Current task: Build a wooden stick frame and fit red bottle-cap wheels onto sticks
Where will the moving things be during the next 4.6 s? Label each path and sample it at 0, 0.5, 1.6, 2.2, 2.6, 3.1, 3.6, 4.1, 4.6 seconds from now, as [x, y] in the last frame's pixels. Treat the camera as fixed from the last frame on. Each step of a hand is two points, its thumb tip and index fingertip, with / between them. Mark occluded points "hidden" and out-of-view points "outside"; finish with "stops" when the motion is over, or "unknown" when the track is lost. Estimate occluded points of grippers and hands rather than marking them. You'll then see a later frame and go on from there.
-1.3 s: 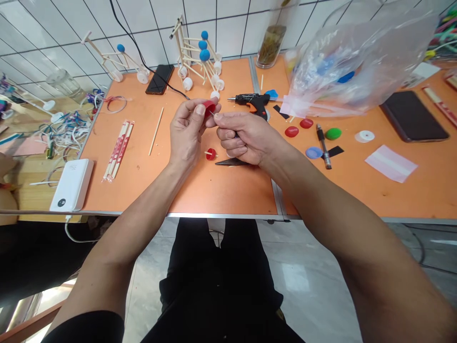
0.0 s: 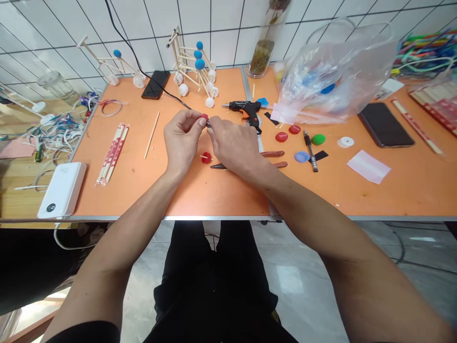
red bottle cap: [204, 118] [206, 114] [208, 114] [207, 111] [209, 116] [186, 108] [189, 107] [187, 110] [198, 116]
blue thread snips: [209, 125] [210, 121] [212, 122] [212, 122] [213, 124] [219, 133] [217, 136] [213, 129] [208, 120]
left hand: [209, 113]/[203, 119] [209, 113]/[205, 112] [212, 112]/[208, 112] [212, 113]/[201, 117] [216, 118]/[204, 121] [179, 101]/[179, 108] [186, 102]/[185, 107] [183, 104]/[183, 109] [194, 110]/[193, 111]
right hand: [212, 131]/[210, 131] [208, 121]/[209, 132] [202, 119]/[211, 131] [204, 119]/[208, 132] [206, 127]/[207, 137] [224, 136]/[223, 136] [224, 137]/[222, 140] unknown

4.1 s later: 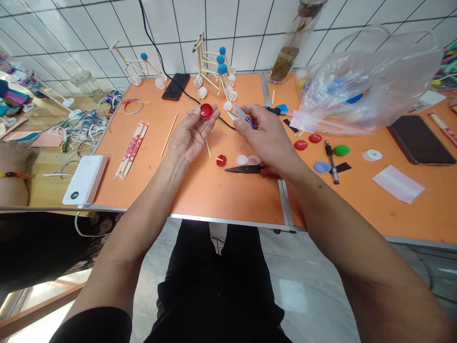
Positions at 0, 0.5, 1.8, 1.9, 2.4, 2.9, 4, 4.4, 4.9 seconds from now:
red bottle cap: [206, 111] [216, 118] [223, 115] [224, 114] [222, 118] stops
blue thread snips: [230, 132] [226, 122] [230, 125] [228, 122] [227, 127] [229, 127] [230, 128] [229, 124] [230, 131]
left hand: [203, 106]/[203, 111] [213, 112]/[213, 113] [223, 118]/[222, 114] [225, 118]/[223, 113] [225, 118]/[222, 117] [226, 120]/[223, 115] [232, 117]/[221, 122] [231, 116]/[223, 117] [230, 118]/[223, 118]

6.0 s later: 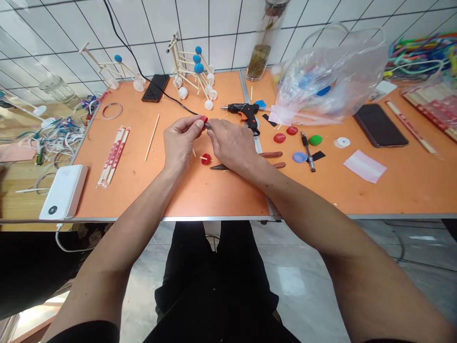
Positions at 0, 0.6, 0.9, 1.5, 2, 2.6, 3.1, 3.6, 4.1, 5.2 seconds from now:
red bottle cap: [204, 120] [205, 119] [205, 119] [205, 115] [204, 115] [206, 117] [186, 114] [187, 114] [189, 113] [206, 119]
red bottle cap on a short stick: [206, 159] [206, 159] [206, 159] [206, 159] [206, 159] [206, 159] [206, 159] [205, 159] [205, 141] [212, 122]
blue thread snips: [208, 126] [208, 126] [208, 126] [207, 122] [209, 122] [212, 125] [214, 136] stops
left hand: [207, 115]/[203, 120] [208, 118]/[204, 121] [208, 117]/[205, 118] [208, 113]/[203, 114] [208, 113]/[204, 115] [210, 115]/[203, 115] [182, 108]/[181, 109] [180, 107]/[181, 110] [183, 109]/[185, 106] [209, 118]/[202, 116]
right hand: [212, 132]/[209, 129] [218, 134]/[211, 132] [209, 129]/[208, 137] [205, 126]/[204, 135] [214, 129]/[212, 128] [212, 127]/[209, 132] [222, 139]/[220, 137] [215, 159]/[203, 156] [215, 144]/[204, 141] [218, 125]/[211, 121]

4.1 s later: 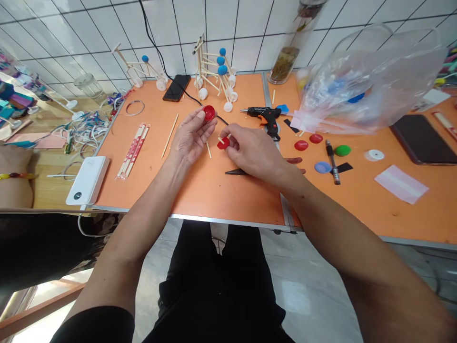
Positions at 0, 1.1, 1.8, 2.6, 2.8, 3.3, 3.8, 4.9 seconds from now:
red bottle cap: [208, 113] [228, 120] [228, 119] [225, 120] [224, 120] [225, 121] [227, 124] [224, 121]
red bottle cap on a short stick: [224, 143] [233, 124] [232, 122] stops
left hand: [203, 109]/[205, 107] [229, 120]/[222, 117] [228, 117]/[221, 116] [225, 116]/[220, 116] [222, 115]/[219, 115] [223, 117]/[219, 119] [226, 121]/[221, 121] [223, 116]/[220, 118]
right hand: [232, 146]/[220, 142] [237, 127]/[230, 123] [234, 122]/[229, 126] [236, 125]/[235, 133] [234, 125]/[231, 130] [236, 125]/[232, 133] [232, 126]/[238, 138] [234, 127]/[233, 139]

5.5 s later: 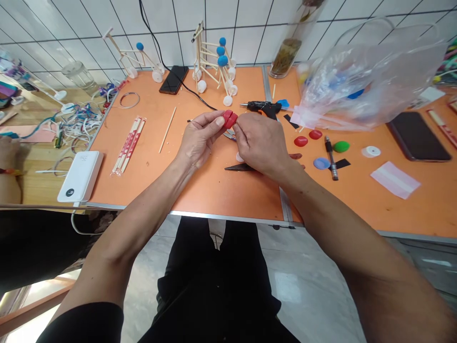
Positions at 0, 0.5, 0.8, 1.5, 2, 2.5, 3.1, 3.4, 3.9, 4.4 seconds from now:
red bottle cap: [227, 117] [227, 120] [226, 118] [226, 119] [223, 113] [224, 136] [226, 157] stops
left hand: [227, 112]/[223, 113] [229, 114]/[223, 117] [228, 112]/[224, 114] [229, 114]/[223, 117] [223, 112]/[221, 115] [222, 140]/[226, 138] [214, 139]/[221, 136] [227, 134]/[229, 121] [228, 121]/[226, 120] [228, 127]/[229, 122]
right hand: [229, 125]/[238, 137] [231, 125]/[240, 137] [227, 120]/[240, 137] [227, 125]/[243, 138] [226, 118]/[237, 138] [225, 116]/[230, 136] [227, 125]/[230, 137] [229, 129]/[230, 139] [221, 123]/[227, 114] [217, 126]/[222, 120]

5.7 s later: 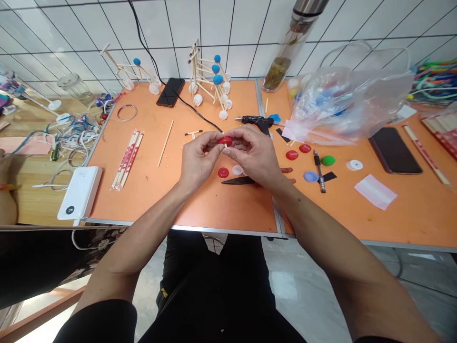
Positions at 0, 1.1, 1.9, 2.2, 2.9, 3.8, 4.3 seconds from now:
red bottle cap: [224, 172] [224, 172] [221, 169] [211, 134] [220, 136] stops
red bottle cap on a short stick: [225, 141] [225, 138] [242, 126] [234, 131] [227, 138] stops
left hand: [225, 144]/[226, 141] [224, 141]/[224, 139] [219, 169]/[227, 170] [211, 129]/[210, 125] [218, 132]/[215, 130] [217, 132]/[214, 130] [222, 133]/[219, 128]
right hand: [217, 147]/[222, 141] [234, 140]/[231, 145] [247, 130]/[246, 133] [240, 133]/[239, 139] [235, 140]/[232, 146] stops

